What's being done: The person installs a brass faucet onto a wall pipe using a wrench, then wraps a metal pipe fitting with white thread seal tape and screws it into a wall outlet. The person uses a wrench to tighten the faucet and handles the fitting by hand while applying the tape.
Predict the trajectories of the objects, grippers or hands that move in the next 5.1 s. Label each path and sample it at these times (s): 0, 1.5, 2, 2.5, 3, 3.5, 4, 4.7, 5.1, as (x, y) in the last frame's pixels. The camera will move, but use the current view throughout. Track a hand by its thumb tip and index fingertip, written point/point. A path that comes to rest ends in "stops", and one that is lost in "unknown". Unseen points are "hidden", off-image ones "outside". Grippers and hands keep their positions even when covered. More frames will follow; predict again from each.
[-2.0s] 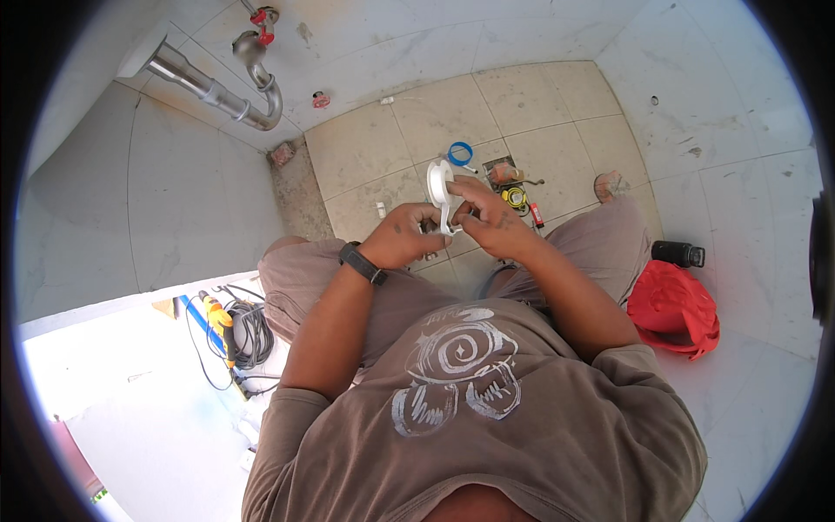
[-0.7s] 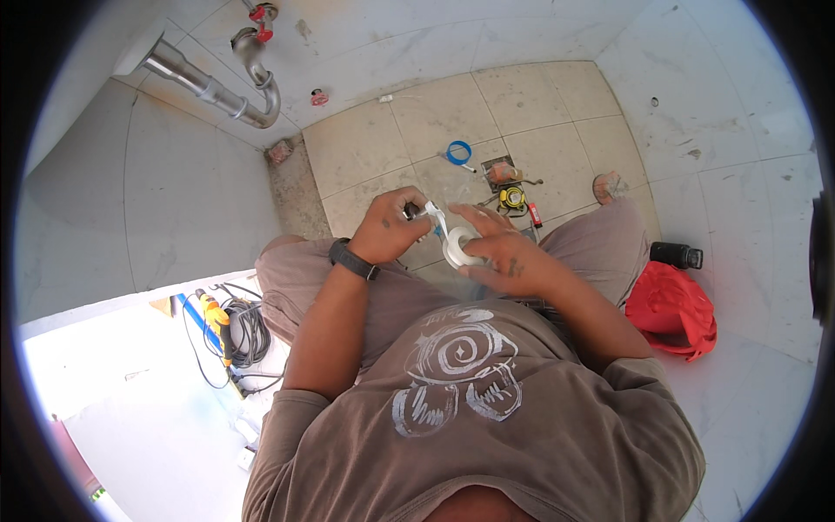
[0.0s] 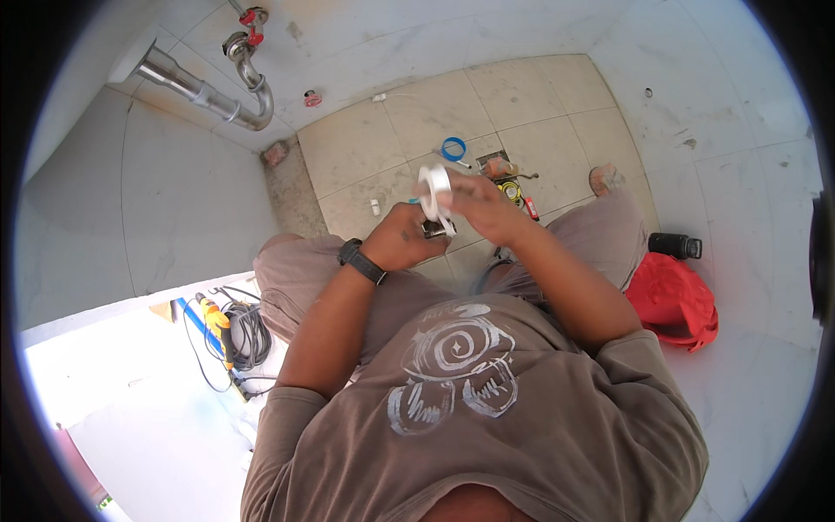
white thread seal tape roll: (434, 192) (449, 234) (450, 224) (439, 171) (455, 208) (447, 194) (455, 204) (444, 163) (452, 225)
chrome angle valve fitting: (434, 228) (422, 211) (411, 203) (436, 222) (400, 189) (427, 212) (415, 198) (440, 225) (408, 196)
left hand: (445, 240)/(443, 228) (439, 226)/(435, 208) (426, 217)/(418, 201) (446, 237)/(444, 217) (421, 199)/(410, 184) (444, 225)/(438, 205) (430, 211)/(423, 192) (448, 237)/(448, 215) (423, 207)/(414, 190)
right hand: (444, 195)/(426, 204) (458, 251)/(442, 236) (453, 245)/(452, 239) (453, 165)/(440, 182) (462, 227)/(457, 225) (455, 205)/(437, 201) (457, 219)/(462, 221) (445, 170)/(436, 177) (454, 241)/(450, 236)

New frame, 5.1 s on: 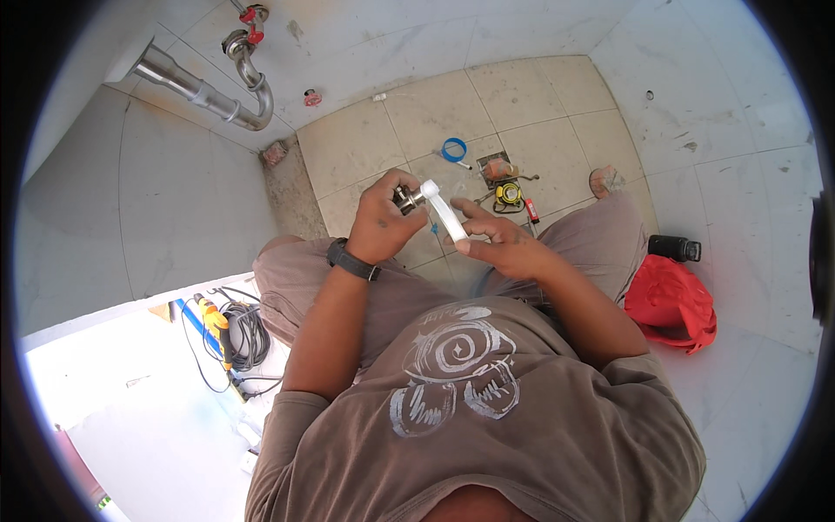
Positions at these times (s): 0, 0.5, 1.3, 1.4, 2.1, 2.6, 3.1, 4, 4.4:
white thread seal tape roll: (454, 228) (449, 196) (453, 230) (453, 228) (446, 204) (458, 238) (459, 205) (461, 231) (445, 167)
chrome angle valve fitting: (410, 198) (424, 208) (411, 198) (419, 204) (425, 210) (417, 200) (424, 206) (419, 200) (431, 217)
left hand: (424, 210)/(416, 192) (436, 222)/(428, 202) (426, 210)/(420, 192) (434, 216)/(427, 197) (443, 224)/(439, 204) (431, 212)/(424, 195) (439, 219)/(431, 200) (434, 213)/(428, 194) (445, 230)/(442, 211)
right hand: (456, 245)/(452, 239) (451, 208)/(454, 216) (455, 248)/(450, 242) (459, 246)/(444, 232) (460, 225)/(442, 215) (460, 259)/(454, 247) (458, 212)/(456, 219) (465, 252)/(463, 243) (455, 167)/(441, 181)

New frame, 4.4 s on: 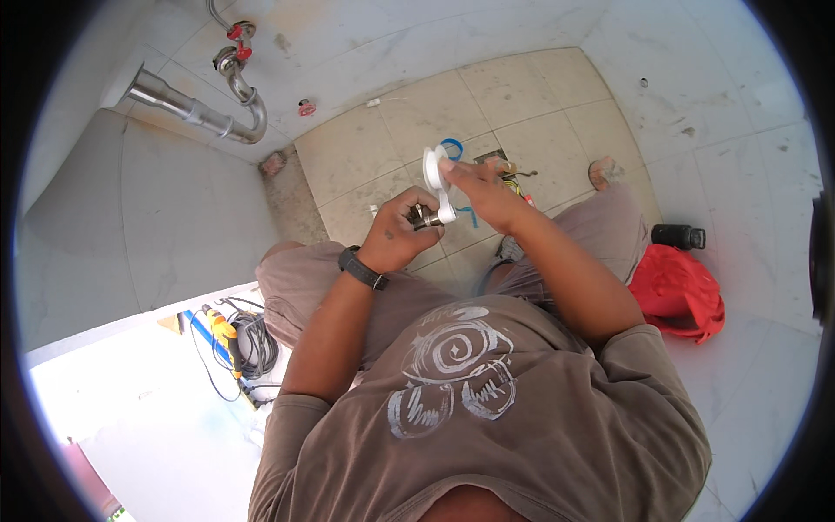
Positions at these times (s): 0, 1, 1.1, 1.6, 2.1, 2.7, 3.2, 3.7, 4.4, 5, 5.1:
white thread seal tape roll: (436, 168) (440, 197) (445, 199) (449, 235) (440, 179) (450, 228) (441, 175) (445, 213) (436, 184) (451, 215) (452, 215)
chrome angle valve fitting: (425, 218) (422, 211) (422, 210) (406, 199) (420, 210) (403, 198) (429, 219) (405, 198) (427, 217) (417, 210) (417, 210)
left hand: (439, 230)/(436, 212) (438, 224)/(430, 209) (436, 219)/(428, 205) (424, 205)/(418, 195) (436, 219)/(430, 206) (422, 201)/(415, 192) (442, 232)/(438, 217) (424, 204)/(417, 193) (443, 225)/(438, 210) (431, 215)/(425, 202) (430, 213)/(424, 200)
right hand: (444, 167)/(433, 182) (446, 188)/(435, 215) (447, 194)/(441, 216) (456, 252)/(443, 242) (446, 184)/(447, 197) (459, 246)/(457, 236) (444, 177)/(432, 180) (455, 228)/(459, 237) (441, 198)/(430, 202) (453, 229)/(458, 228) (453, 229)/(457, 226)

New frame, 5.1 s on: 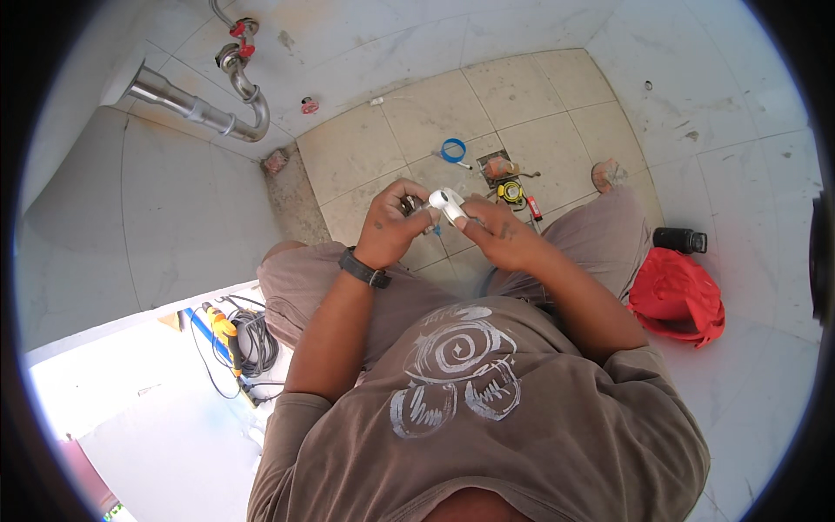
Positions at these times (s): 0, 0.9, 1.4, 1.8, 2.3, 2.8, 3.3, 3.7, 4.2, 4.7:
white thread seal tape roll: (455, 211) (440, 168) (447, 187) (453, 196) (453, 197) (447, 198) (443, 198) stops
chrome angle valve fitting: (420, 206) (431, 213) (428, 210) (422, 200) (422, 200) (418, 205) (412, 194) (407, 190) (405, 188) (386, 183)
left hand: (432, 209)/(427, 196) (446, 227)/(441, 214) (433, 208)/(432, 193) (434, 202)/(436, 185) (431, 206)/(433, 187) (435, 205)/(435, 196) (427, 193)/(419, 189) (419, 187)/(412, 183) (416, 185)/(407, 182) (398, 174)/(390, 177)
right hand: (456, 226)/(460, 223) (449, 172)/(445, 183) (445, 215)/(451, 200) (441, 206)/(452, 208) (442, 205)/(456, 212) (445, 213)/(446, 201) (432, 203)/(438, 192) (429, 200)/(433, 193) (432, 201)/(439, 197) (444, 201)/(442, 193)

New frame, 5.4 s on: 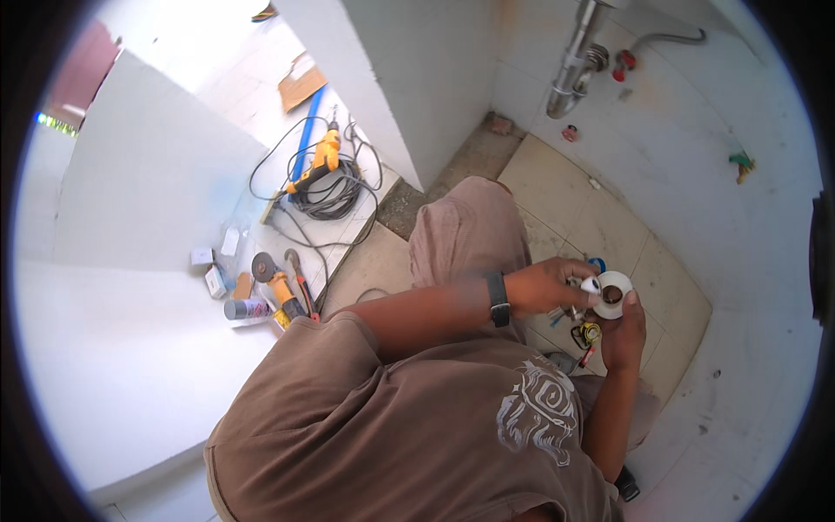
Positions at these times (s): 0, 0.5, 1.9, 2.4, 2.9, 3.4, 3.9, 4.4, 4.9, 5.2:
white thread seal tape roll: (612, 295) (564, 227) (264, 254) hidden hidden hidden hidden hidden hidden hidden
chrome angle valve fitting: (583, 290) (557, 249) (575, 290) (588, 318) (627, 293) (636, 284) (608, 317) (641, 429) (670, 454) (699, 403)
left hand: (597, 298)/(600, 293) (573, 261)/(571, 230) (435, 202)/(437, 179) (579, 312)/(594, 301) (624, 279)/(623, 274) (636, 270)/(634, 269) (620, 311)/(610, 305) (681, 416)/(668, 393) (711, 394)/(699, 380) (719, 374)/(711, 360)
right hand: (634, 290)/(608, 280) (543, 271)/(547, 248) (559, 305)/(570, 293) (574, 335)/(579, 323) (627, 307)/(617, 306) (638, 296)/(636, 298) (605, 328)/(603, 324) (638, 439)/(637, 429) (672, 451)/(669, 445) (703, 401)/(696, 398)

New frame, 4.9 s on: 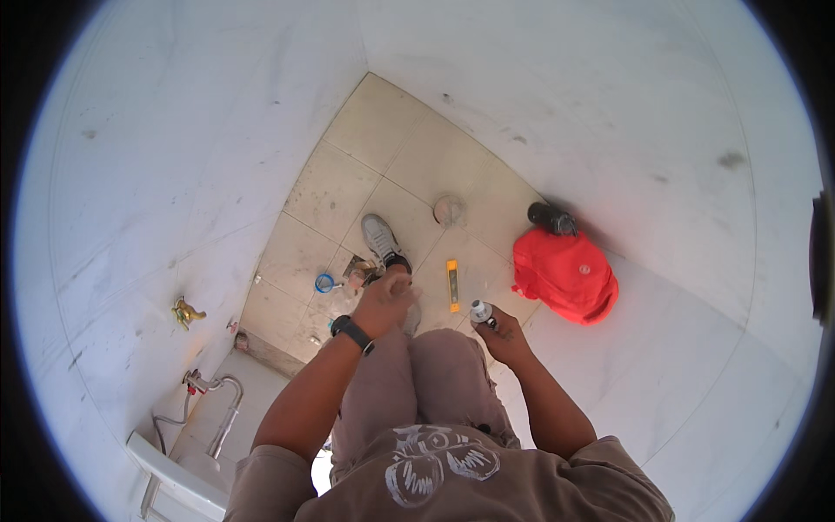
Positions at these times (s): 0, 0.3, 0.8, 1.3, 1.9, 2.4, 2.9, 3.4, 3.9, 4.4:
chrome angle valve fitting: (483, 315) (442, 252) (477, 197) (479, 163) (474, 162) (480, 141) stops
left hand: (416, 293)/(405, 281) (416, 206)/(400, 201) (451, 124)/(435, 118) (446, 110)/(446, 114) (449, 114)/(443, 112) (447, 99)/(446, 105) (449, 95)/(448, 100) (451, 106)/(446, 103) (438, 100)/(446, 109) (438, 104)/(449, 113)
right hand: (474, 324)/(473, 309) (435, 263)/(436, 252) (474, 204)/(473, 199) (480, 172)/(479, 167) (478, 171)/(474, 164) (479, 150)/(477, 146) (477, 145)/(479, 142) stops

